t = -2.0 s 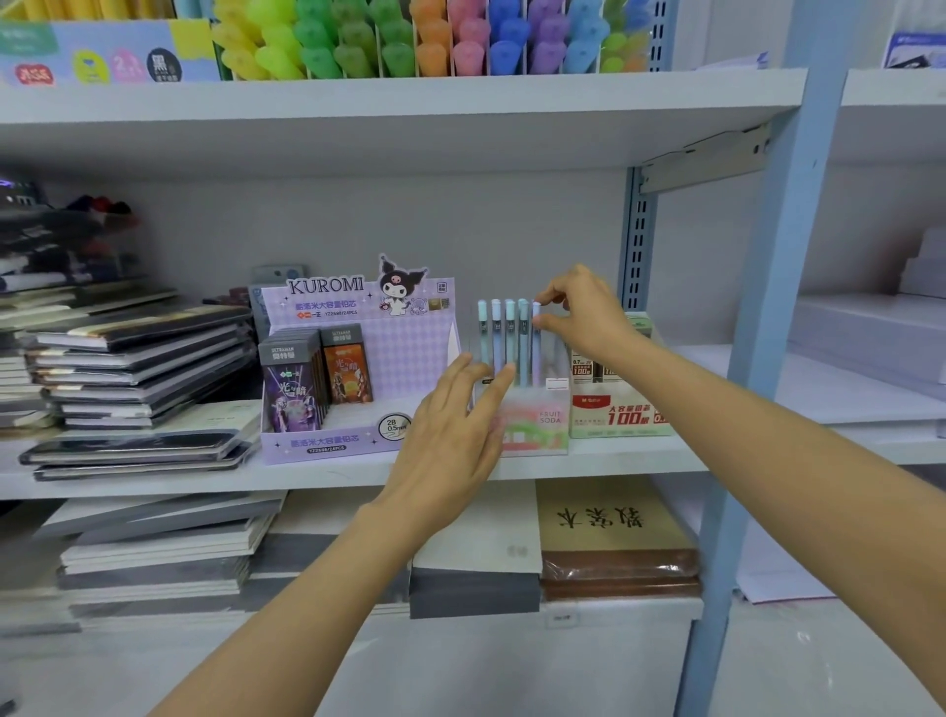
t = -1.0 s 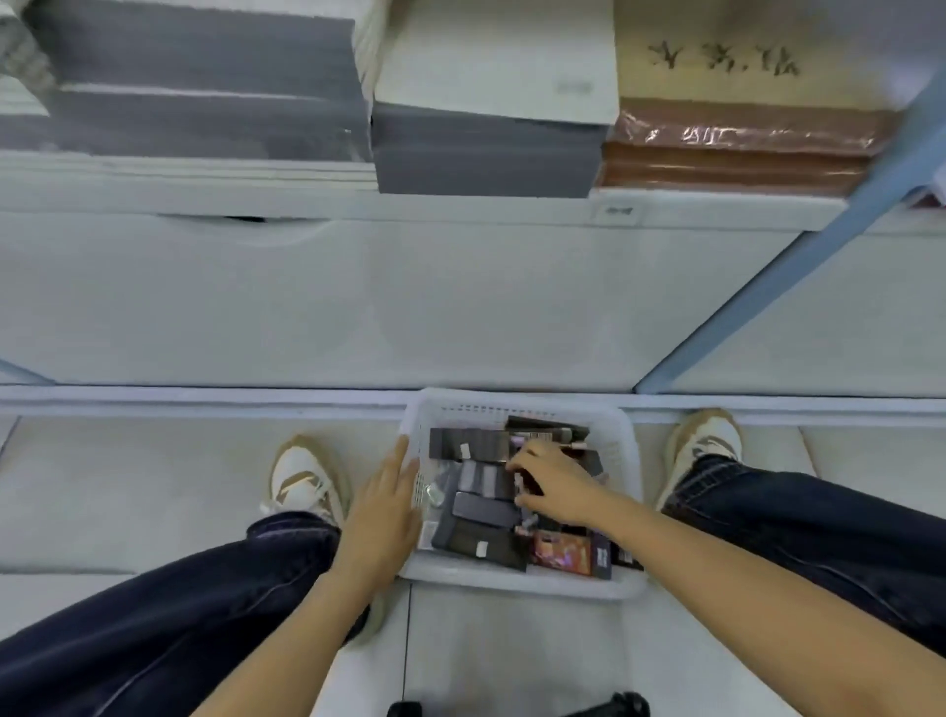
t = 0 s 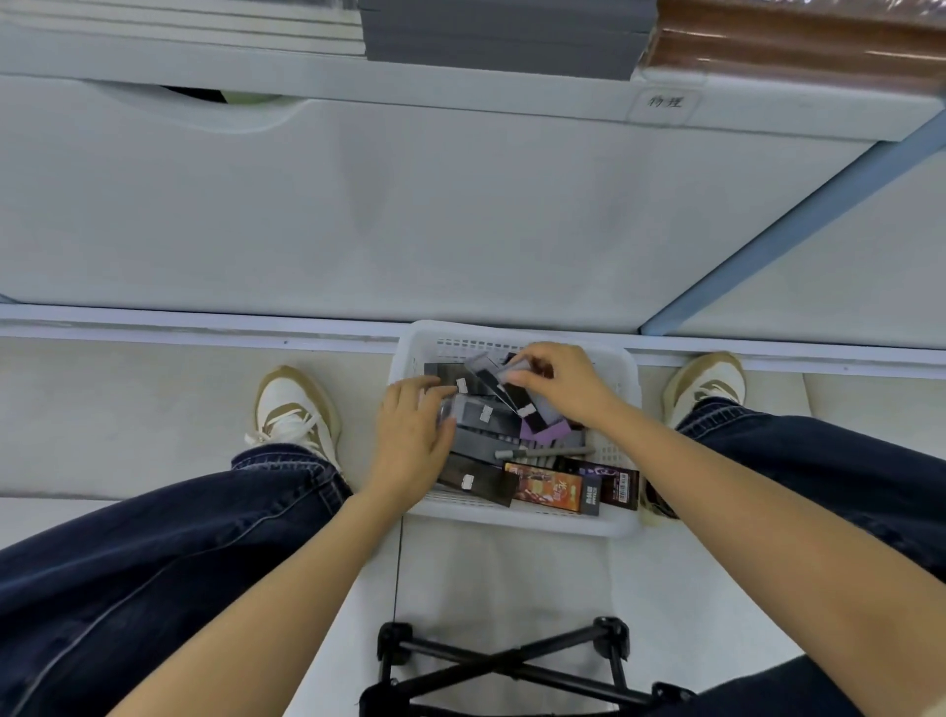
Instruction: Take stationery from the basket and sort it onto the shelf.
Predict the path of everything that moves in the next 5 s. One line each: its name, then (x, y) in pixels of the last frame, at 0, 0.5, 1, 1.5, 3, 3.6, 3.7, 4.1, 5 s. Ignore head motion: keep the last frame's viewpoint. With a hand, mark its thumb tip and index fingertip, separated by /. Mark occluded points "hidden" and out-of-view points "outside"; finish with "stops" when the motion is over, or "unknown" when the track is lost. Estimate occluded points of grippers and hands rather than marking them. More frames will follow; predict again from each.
purple Kuromi lead case: (520, 396) (465, 429) (447, 448) (473, 428) (456, 411) (434, 337) (432, 329) (442, 327) outside
gray mechanical pencil: hidden hidden hidden hidden (516, 386) (516, 302) (534, 273) (537, 237) outside
gray mechanical pencil: hidden hidden hidden hidden (505, 391) (485, 328) (485, 318) (497, 321) outside
gray mechanical pencil: hidden hidden hidden (504, 409) (480, 389) (467, 311) (466, 302) (480, 287) outside
left hand: (450, 416)/(451, 389) (482, 411)/(481, 407) (463, 425)/(463, 425) (502, 423)/(498, 414) (496, 406)/(488, 402) (492, 327)/(474, 324) (491, 317)/(477, 312) (509, 301)/(505, 297) outside
right hand: (504, 374)/(506, 375) (514, 393)/(511, 390) (529, 461)/(541, 465) (515, 379)/(510, 386) (495, 416)/(514, 334) (491, 351)/(502, 316) (502, 320)/(508, 293) (512, 271)/(510, 222) unknown

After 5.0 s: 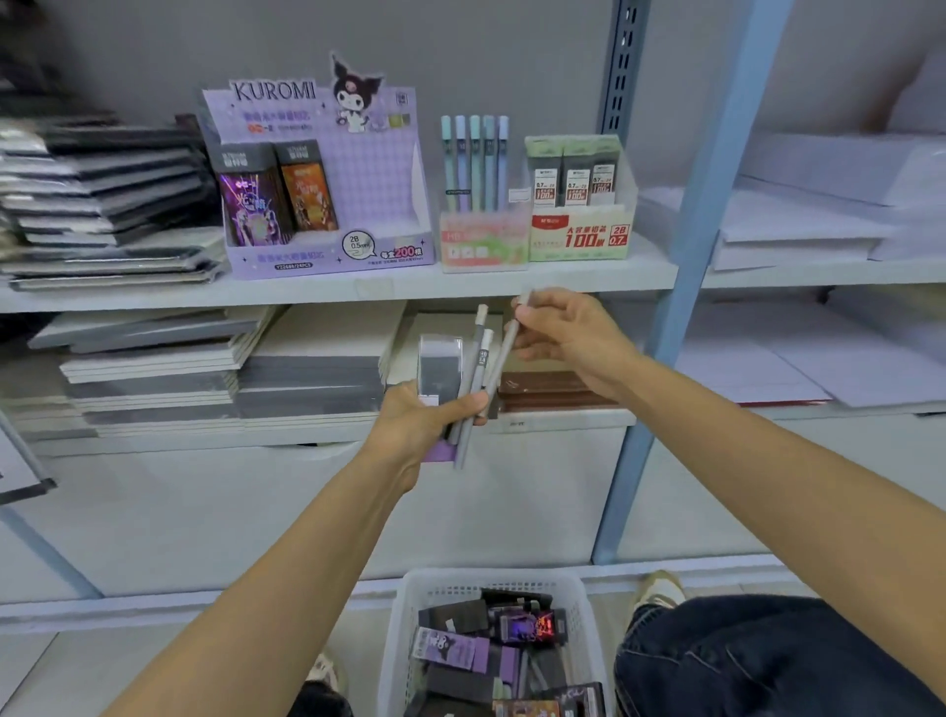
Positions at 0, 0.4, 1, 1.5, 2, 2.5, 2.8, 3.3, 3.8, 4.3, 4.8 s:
purple Kuromi lead case: (439, 393) (418, 232) (364, 192) (365, 197) (403, 204) (421, 220) (417, 210) (373, 206) (373, 211) (373, 216) (384, 212)
gray mechanical pencil: (506, 347) (562, 133) (461, 139) (449, 147) hidden hidden hidden (440, 131) stops
gray mechanical pencil: (475, 396) (461, 225) (399, 168) (392, 175) (430, 194) (458, 209) (456, 193) (477, 120) (460, 127) (462, 129) (454, 126)
gray mechanical pencil: (469, 370) (453, 187) (386, 135) (376, 136) (423, 140) (446, 165) (444, 153) (395, 146) (390, 150) (389, 154) (400, 145)
left hand: (483, 393)/(470, 386) (472, 228)/(463, 235) (416, 191)/(406, 191) (412, 193)/(406, 193) (452, 205)/(446, 205) (472, 222)/(467, 222) (468, 201)/(456, 205) (419, 202)/(410, 206) (417, 205)/(407, 210) (415, 205)/(408, 213) (425, 202)/(421, 210)
right hand: (517, 313)/(509, 308) (597, 105)/(589, 97) (477, 118)/(469, 111) (453, 126)/(449, 108) (417, 121)/(413, 117) (456, 138)/(456, 128) (467, 154)/(463, 150) (496, 101)/(494, 91) (475, 105)/(474, 103) (476, 108)/(473, 104) (454, 87)/(456, 88)

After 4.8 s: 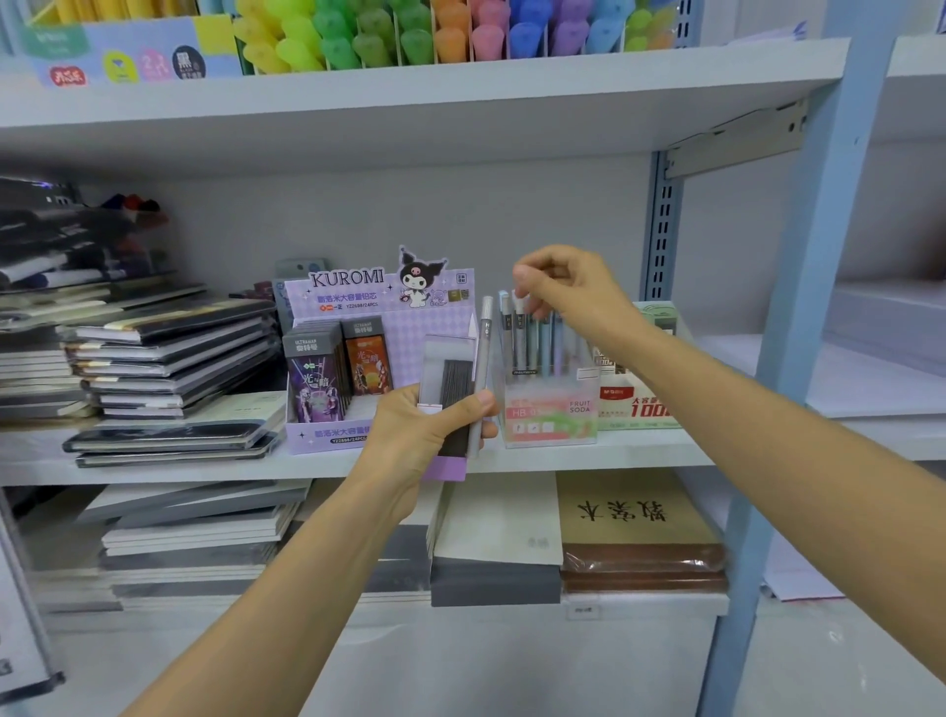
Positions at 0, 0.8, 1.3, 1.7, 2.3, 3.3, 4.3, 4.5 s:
purple Kuromi lead case: (448, 399) (459, 404) (462, 406) (477, 407) (511, 372) (422, 317) (407, 352) (408, 357)
gray mechanical pencil: (480, 373) (548, 317) (537, 324) stops
left hand: (491, 394)/(483, 392) (488, 400)/(493, 392) (490, 402)/(491, 393) (504, 406)/(499, 394) (492, 373)/(491, 374) (383, 470)/(367, 396) (355, 489)/(358, 430) (353, 490)/(359, 432)
right hand: (516, 277)/(516, 275) (554, 271)/(555, 266) (533, 289)/(538, 276) (539, 283)/(542, 272) (562, 365)/(543, 338) (430, 293)/(437, 276) (408, 332)/(398, 310) (415, 336)/(400, 306)

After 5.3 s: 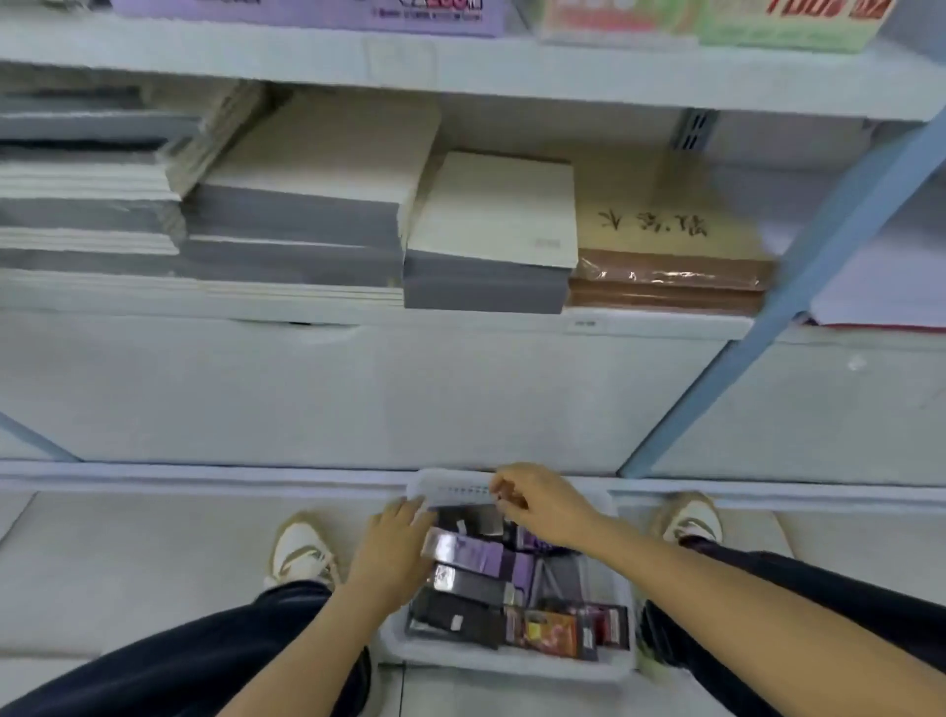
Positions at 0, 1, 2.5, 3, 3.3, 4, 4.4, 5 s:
gray mechanical pencil: hidden hidden hidden (538, 576) (503, 512) (524, 372) (706, 24) outside
lavender mechanical pencil: hidden hidden hidden (519, 571) (491, 515) (504, 357) (572, 40) outside
green-capped lead case: hidden hidden (453, 550) (460, 547) (470, 514) (472, 391) (496, 131) outside
green-capped lead case: hidden hidden (440, 540) (447, 535) (460, 511) (455, 386) (462, 120) outside
left hand: (438, 539)/(440, 497) (434, 569)/(434, 536) (462, 567)/(454, 569) (469, 555)/(467, 561) (509, 528)/(500, 540) (514, 406)/(505, 413) (571, 140)/(567, 189) outside
right hand: (499, 498)/(495, 491) (491, 556)/(497, 556) (501, 561)/(535, 536) (512, 561)/(509, 548) (487, 500)/(504, 478) (516, 332)/(509, 345) outside outside

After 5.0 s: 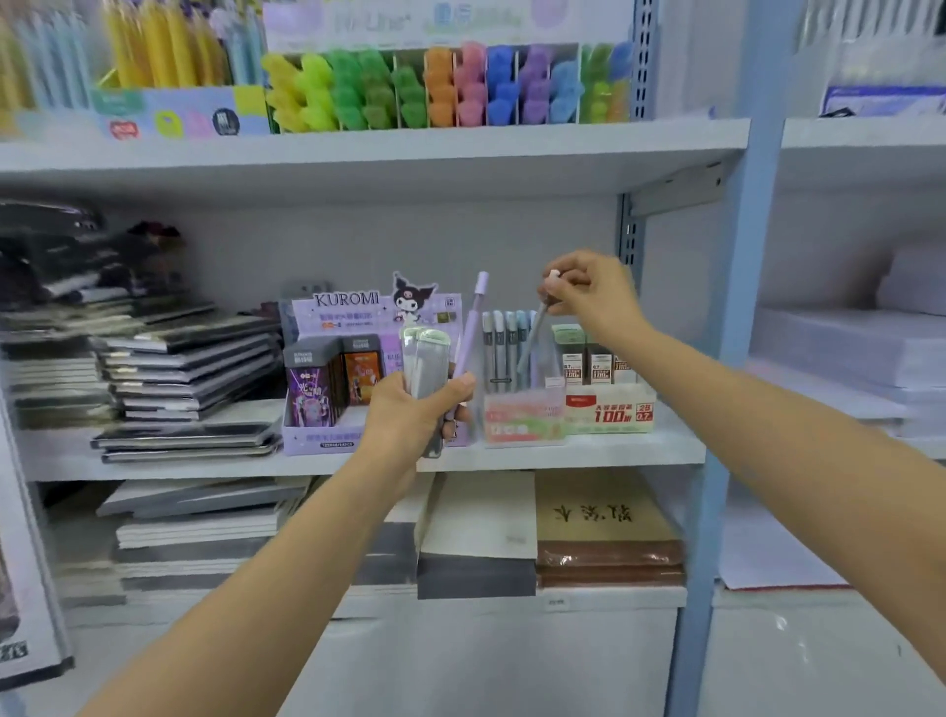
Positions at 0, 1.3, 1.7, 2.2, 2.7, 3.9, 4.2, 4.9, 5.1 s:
lavender mechanical pencil: (470, 328) (488, 341) (519, 382) (521, 366) (537, 357) (555, 354) (541, 347) stops
green-capped lead case: (432, 365) (449, 366) (502, 373) (552, 320) (643, 297) hidden hidden hidden hidden
green-capped lead case: (414, 362) (429, 361) (478, 367) (472, 376) (489, 378) (502, 382) (482, 375) (456, 378) (456, 376)
left hand: (469, 375)/(462, 390) (478, 380)/(464, 379) (526, 396)/(510, 394) (512, 383)/(508, 394) (525, 378)/(525, 389) (539, 383)/(538, 387) (522, 373)/(521, 378) (475, 371)/(489, 367) (475, 369)/(489, 366)
right hand: (549, 283)/(546, 275) (525, 283)/(522, 281) (496, 344)/(505, 350) (565, 287)/(570, 284) (659, 284)/(662, 251) (568, 327)/(559, 321) (560, 315)/(551, 302) stops

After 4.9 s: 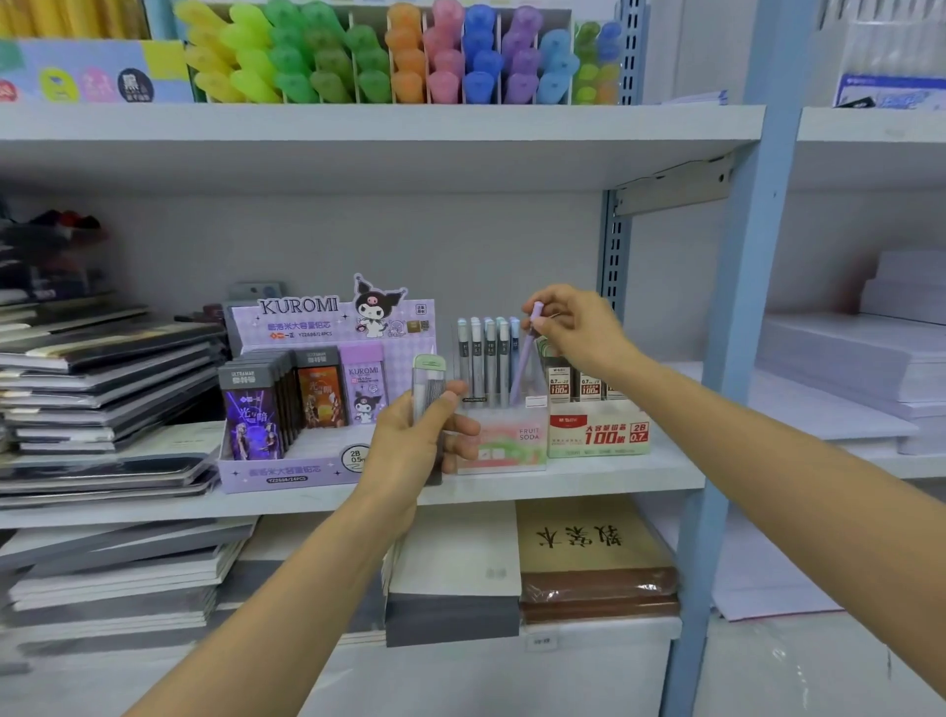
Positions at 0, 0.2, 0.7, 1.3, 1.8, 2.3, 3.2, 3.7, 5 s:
green-capped lead case: (429, 399) (429, 397) (429, 398) (430, 396) (432, 396) (506, 377) (624, 352) (625, 363) hidden
left hand: (452, 391)/(467, 386) (452, 388)/(467, 385) (451, 391)/(468, 387) (452, 390)/(467, 388) (453, 390)/(468, 387) (522, 394)/(525, 409) (565, 458)/(578, 385) (565, 460)/(578, 388) outside
right hand: (536, 319)/(526, 310) (542, 320)/(529, 310) (531, 312)/(519, 305) (523, 309)/(514, 306) (512, 330)/(515, 324) (512, 332)/(497, 334) (636, 312)/(624, 305) (633, 329)/(621, 326) outside

